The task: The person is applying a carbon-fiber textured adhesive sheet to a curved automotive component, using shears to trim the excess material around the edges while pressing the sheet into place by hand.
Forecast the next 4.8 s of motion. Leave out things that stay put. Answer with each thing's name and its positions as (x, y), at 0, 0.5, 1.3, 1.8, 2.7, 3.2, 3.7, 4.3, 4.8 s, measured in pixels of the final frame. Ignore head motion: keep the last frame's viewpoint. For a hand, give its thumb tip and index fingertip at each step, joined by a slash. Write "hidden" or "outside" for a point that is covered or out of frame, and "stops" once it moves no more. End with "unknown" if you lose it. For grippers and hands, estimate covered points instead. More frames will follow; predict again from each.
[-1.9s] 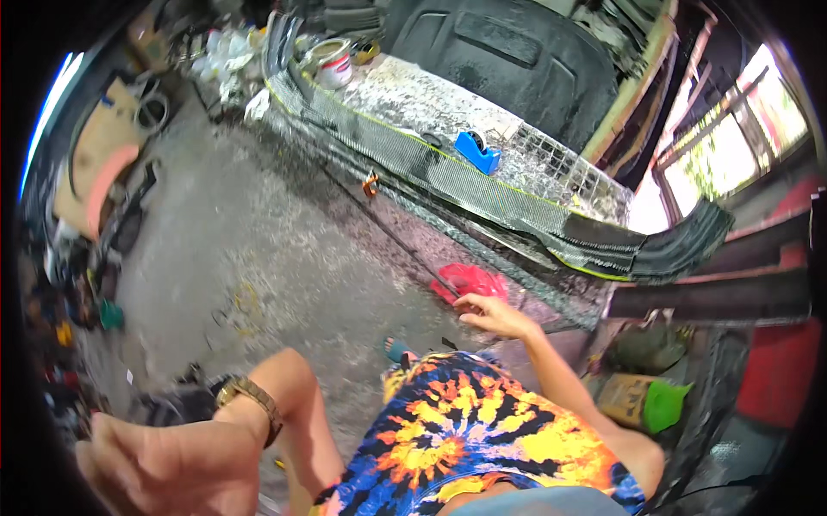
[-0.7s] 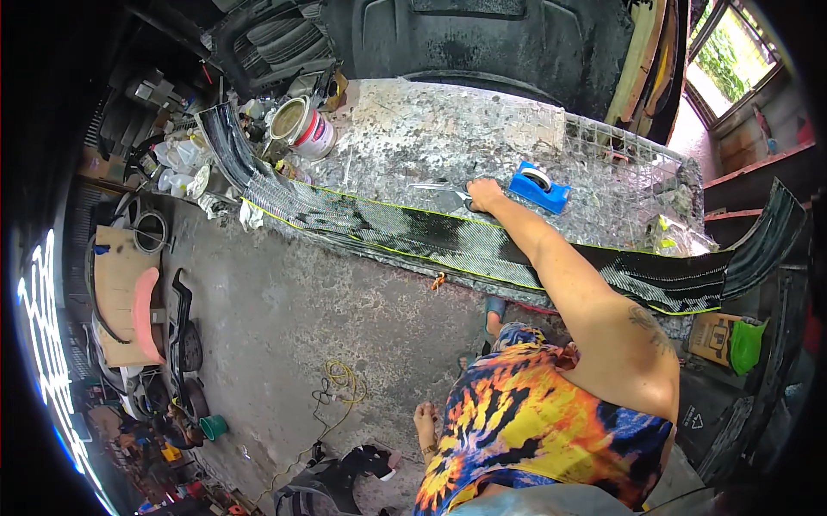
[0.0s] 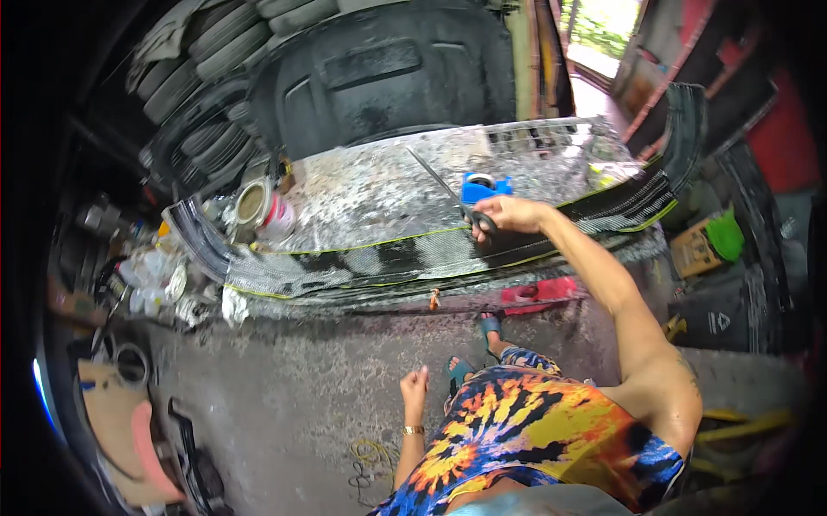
large black-handled shears: (455, 197) (604, 336) (684, 329) (693, 270) (673, 142) (636, 155) (629, 157) (666, 147) (701, 228)
yellow-edged carbon-fiber sheet: (433, 254) (433, 254) (433, 254) (433, 254) (433, 254) (433, 254) (543, 234) (563, 234) (580, 226)
left hand: (429, 368)/(430, 382) (598, 305)/(596, 308) (591, 289)/(583, 303) (651, 271)/(646, 282) (654, 239)/(660, 249) (651, 222)/(656, 230) (646, 215)/(653, 218) (654, 230)/(660, 236) (663, 220)/(662, 221)
right hand: (484, 228)/(473, 225) (626, 363)/(581, 362) (678, 349)/(673, 347) (687, 293)/(684, 287) (683, 174)/(682, 159) (650, 159)/(646, 150) (646, 157)/(640, 150) (681, 175)/(680, 160) (724, 247)/(721, 248)

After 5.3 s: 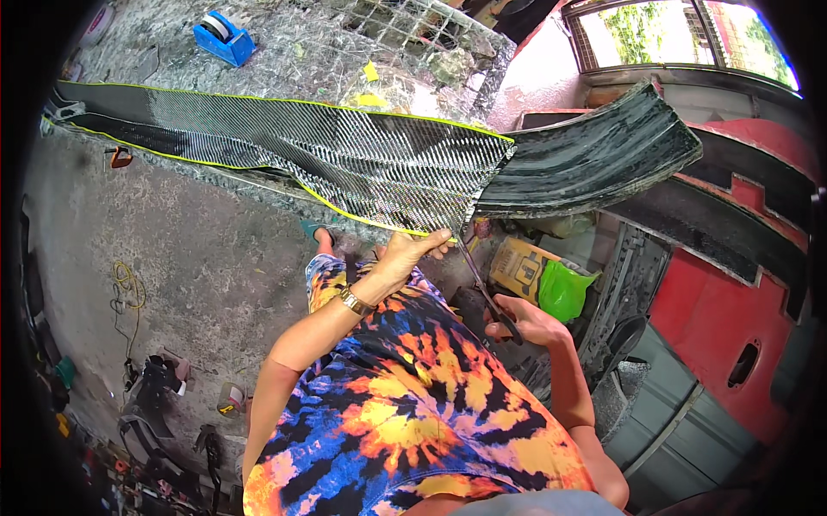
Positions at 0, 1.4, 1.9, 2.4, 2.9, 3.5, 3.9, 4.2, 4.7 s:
large black-handled shears: (483, 289) (512, 258) (513, 256) (513, 251) (494, 268) (483, 276) (473, 278) (469, 276) (497, 283)
yellow-edged carbon-fiber sheet: (304, 141) (310, 150) (312, 153) (315, 161) (283, 148) stops
left hand: (447, 232)/(448, 235) (446, 243)/(448, 250) (444, 242)/(446, 249) (445, 242)/(446, 252) (337, 242)/(339, 235) (307, 222)/(307, 215) (303, 211)/(305, 214) (297, 212)/(296, 226) (287, 273)/(289, 282)
right hand: (486, 329)/(492, 322) (545, 292)/(542, 280) (548, 288)/(544, 276) (548, 281)/(548, 269) (529, 298)/(524, 285) (500, 307)/(503, 289) (494, 311)/(496, 293) (494, 312)/(496, 294) (516, 321)/(518, 300)

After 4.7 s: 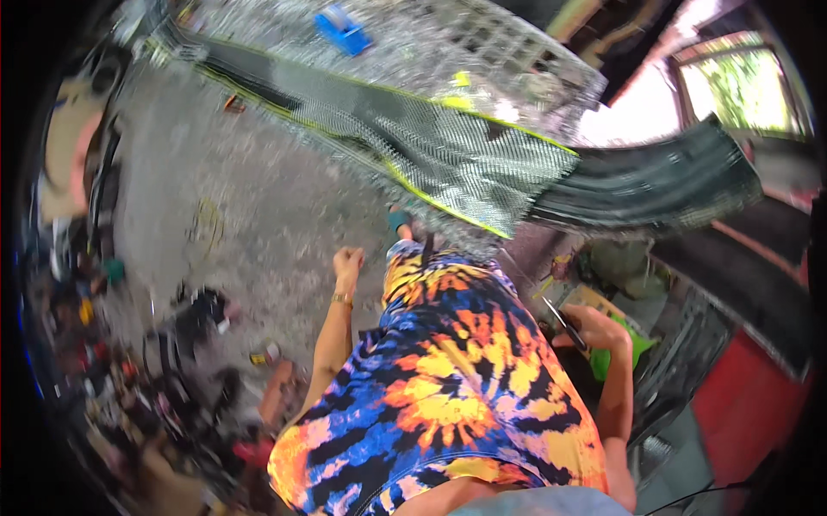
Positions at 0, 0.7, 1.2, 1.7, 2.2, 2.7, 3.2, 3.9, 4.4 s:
large black-handled shears: (547, 302) (530, 313) (551, 296) (586, 295) (532, 312) (495, 321) (539, 309) (525, 294) (523, 289)
left hand: (360, 247)/(358, 255) (380, 259)/(379, 271) (377, 288)/(380, 294) (312, 311)/(320, 303) (324, 297)/(339, 276) (409, 238)/(406, 254) (485, 217)/(496, 224) (497, 223)/(503, 230) (506, 231)/(511, 235)
right hand: (554, 344)/(563, 325) (550, 349)/(560, 330) (576, 329)/(582, 307) (598, 318)/(594, 306) (543, 344)/(543, 324) (491, 354)/(495, 344) (523, 348)/(531, 341) (514, 330)/(523, 329) (507, 322)/(519, 324)

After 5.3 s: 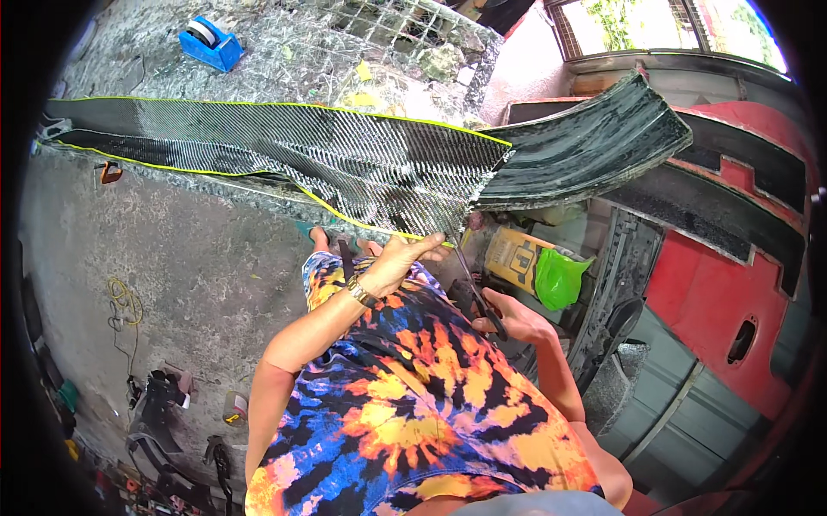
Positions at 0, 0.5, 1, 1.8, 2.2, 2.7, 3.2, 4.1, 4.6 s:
large black-handled shears: (473, 284) (464, 285) (451, 277) (453, 273) (457, 275) (466, 274) (464, 275) (466, 273) (477, 274)
yellow-edged carbon-fiber sheet: (297, 144) (295, 142) (301, 143) (295, 141) (283, 139) (276, 137) (277, 139) (268, 138) (277, 138)
left hand: (441, 235)/(445, 243) (431, 237)/(433, 243) (425, 235)/(427, 243) (425, 233)/(426, 239) (431, 231)/(431, 235) (435, 228)/(438, 231) (431, 230)/(435, 232) (433, 230)/(437, 233) (443, 231)/(452, 238)
right hand: (472, 325)/(479, 312) (462, 324)/(471, 313) (453, 317)/(458, 308) (454, 309)/(456, 304) (460, 311)/(462, 302) (470, 313)/(474, 304) (467, 312)/(469, 302) (469, 312)/(472, 302) (481, 317)/(484, 309)

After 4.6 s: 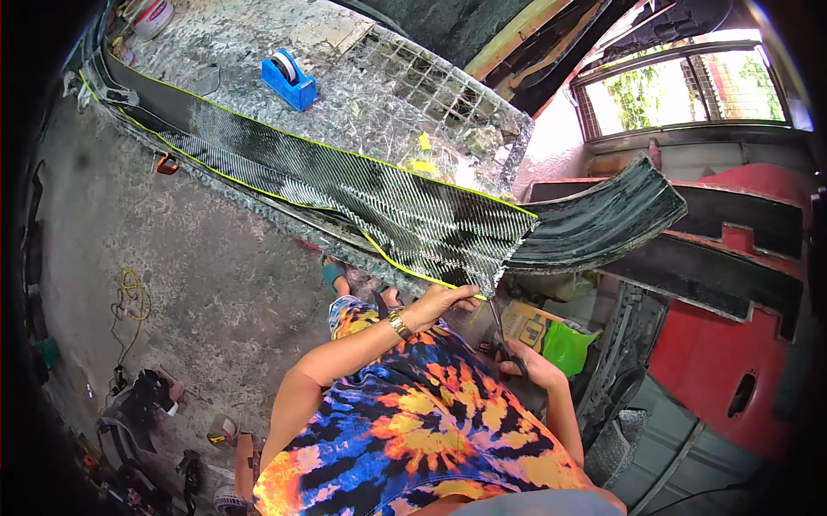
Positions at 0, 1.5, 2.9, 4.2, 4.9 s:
large black-handled shears: (499, 329) (462, 357) (487, 309) (499, 303) (500, 299)
yellow-edged carbon-fiber sheet: (336, 183) (635, 363) (629, 370) (560, 311) (548, 305)
right hand: (499, 367)/(502, 362) (449, 367)/(453, 372) (460, 292)/(465, 294) (470, 282)/(481, 291) (470, 280)/(479, 289)

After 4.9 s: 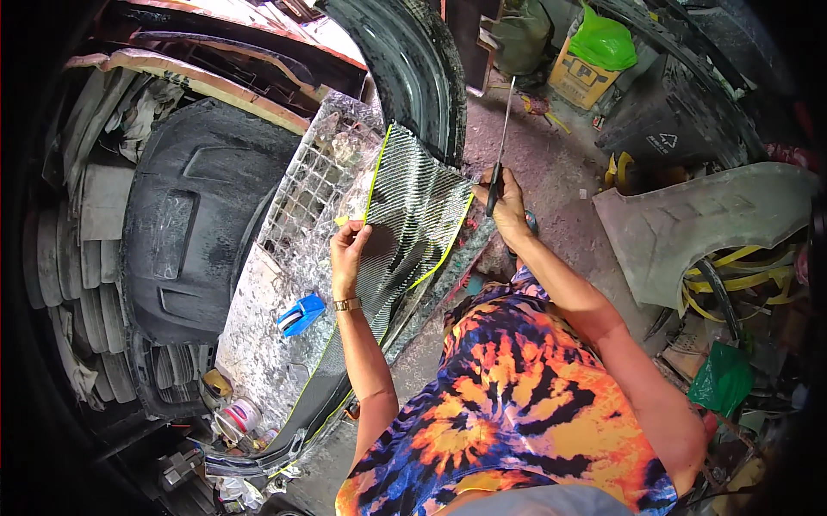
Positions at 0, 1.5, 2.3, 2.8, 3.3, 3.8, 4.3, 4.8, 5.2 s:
large black-handled shears: (500, 155) (544, 175) (528, 166) (525, 173) (527, 179) (528, 182) (529, 181) stops
yellow-edged carbon-fiber sheet: (375, 277) (312, 263) (333, 342) (327, 343) (330, 360) (329, 386) (344, 408) (343, 413) (334, 409)
left hand: (369, 227)/(370, 227) (469, 207)/(476, 201) (479, 186)/(490, 180) (477, 192)/(488, 185) (477, 195)/(488, 191) (473, 201)/(482, 194) (468, 203)/(478, 196) stops
right hand: (472, 189)/(486, 177) (578, 190)/(575, 184) (562, 180)/(563, 170) (561, 185)/(559, 173) (561, 192)/(559, 185) (566, 194)/(562, 189) stops

